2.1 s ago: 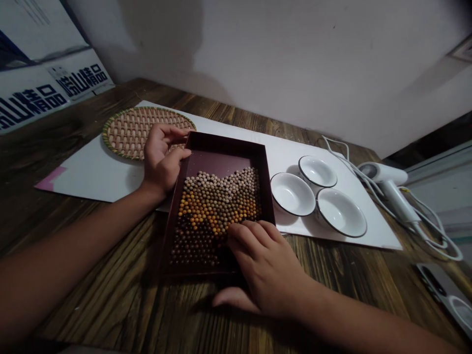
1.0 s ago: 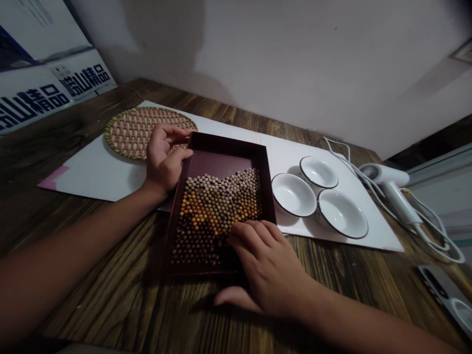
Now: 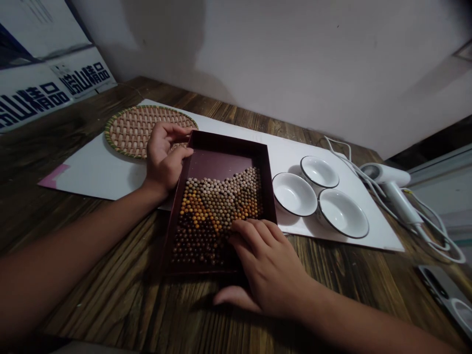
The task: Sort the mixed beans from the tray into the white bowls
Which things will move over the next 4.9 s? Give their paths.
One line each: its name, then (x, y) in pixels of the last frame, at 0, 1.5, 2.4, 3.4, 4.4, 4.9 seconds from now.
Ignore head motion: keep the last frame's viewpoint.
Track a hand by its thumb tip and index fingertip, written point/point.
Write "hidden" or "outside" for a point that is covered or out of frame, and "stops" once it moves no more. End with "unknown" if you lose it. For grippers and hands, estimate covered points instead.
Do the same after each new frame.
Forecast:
right hand: (208, 313)/(229, 244) (207, 313)/(228, 241) (207, 310)/(227, 235) (206, 309)/(228, 240) (209, 301)/(228, 231) (209, 300)/(229, 230)

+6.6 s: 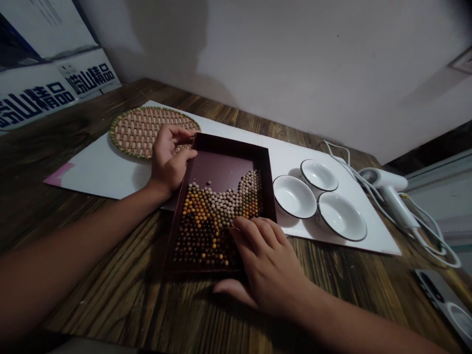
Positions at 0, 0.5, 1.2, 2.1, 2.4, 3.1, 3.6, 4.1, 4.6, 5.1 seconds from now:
right hand: (209, 295)/(231, 231) (209, 294)/(231, 234) (209, 292)/(230, 228) (209, 287)/(231, 231) (209, 286)/(230, 230) (208, 281)/(229, 225) (209, 280)/(230, 229) (210, 278)/(230, 225) (211, 275)/(229, 221) (211, 276)/(231, 230)

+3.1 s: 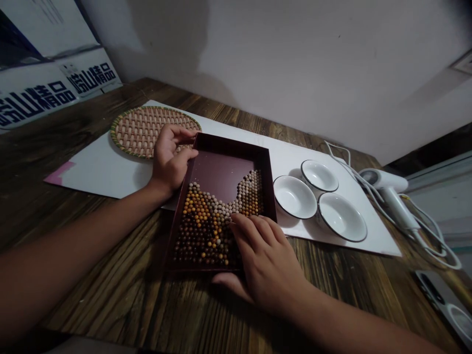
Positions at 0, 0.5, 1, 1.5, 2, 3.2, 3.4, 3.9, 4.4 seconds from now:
right hand: (208, 280)/(229, 225) (209, 279)/(230, 228) (210, 277)/(230, 224) (211, 274)/(229, 221) (211, 276)/(231, 229) (214, 272)/(229, 228) (213, 273)/(228, 223) (215, 268)/(229, 224) (217, 266)/(229, 227)

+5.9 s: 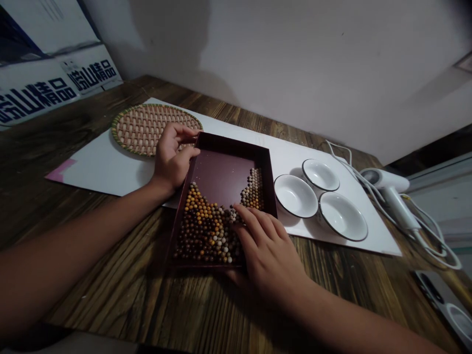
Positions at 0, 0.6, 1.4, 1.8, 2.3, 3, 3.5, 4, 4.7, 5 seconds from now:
left hand: (199, 151)/(190, 136) (198, 153)/(193, 138) (198, 152)/(193, 139) (197, 150)/(188, 138) (197, 150)/(189, 138) (197, 151)/(189, 139) (197, 153)/(196, 143) (198, 153)/(198, 143) unknown
right hand: (221, 263)/(231, 224) (226, 260)/(233, 237) (222, 265)/(231, 248) (223, 267)/(236, 249) (224, 264)/(239, 250) (227, 274)/(252, 256) (220, 277)/(243, 266) (225, 263)/(241, 264) (226, 264)/(243, 266) (231, 264)/(248, 270)

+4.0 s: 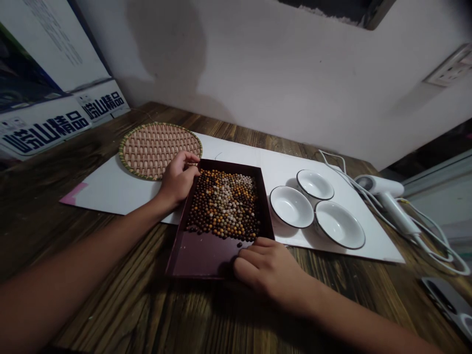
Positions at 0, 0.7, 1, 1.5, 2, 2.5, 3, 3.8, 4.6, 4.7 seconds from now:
dark red tray of mixed beans: (223, 215) (224, 214) (225, 211) (225, 210) (227, 211) (226, 210) (224, 211) (235, 210) (232, 214) (228, 218)
right hand: (226, 277)/(241, 278) (226, 278)/(243, 280) (230, 278)/(247, 283) (233, 279)/(251, 286) (233, 283)/(255, 288) (232, 282)/(253, 287) (229, 283)/(250, 286) (242, 268)/(257, 277) (242, 275)/(253, 287) (237, 278)/(248, 290)

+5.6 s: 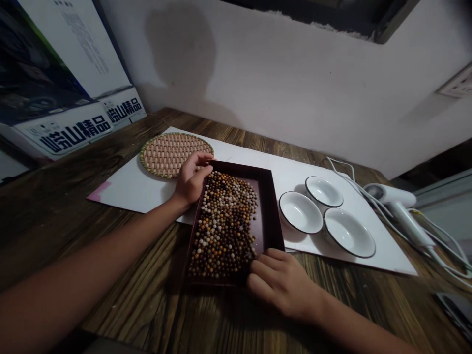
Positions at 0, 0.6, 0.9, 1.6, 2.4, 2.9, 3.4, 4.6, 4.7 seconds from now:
right hand: (248, 278)/(258, 291) (249, 279)/(259, 289) (243, 279)/(255, 286) (237, 284)/(235, 268) (241, 275)/(237, 264) (229, 297)/(249, 279) (228, 289)/(249, 277) (257, 201)/(235, 197) (262, 196)/(233, 198)

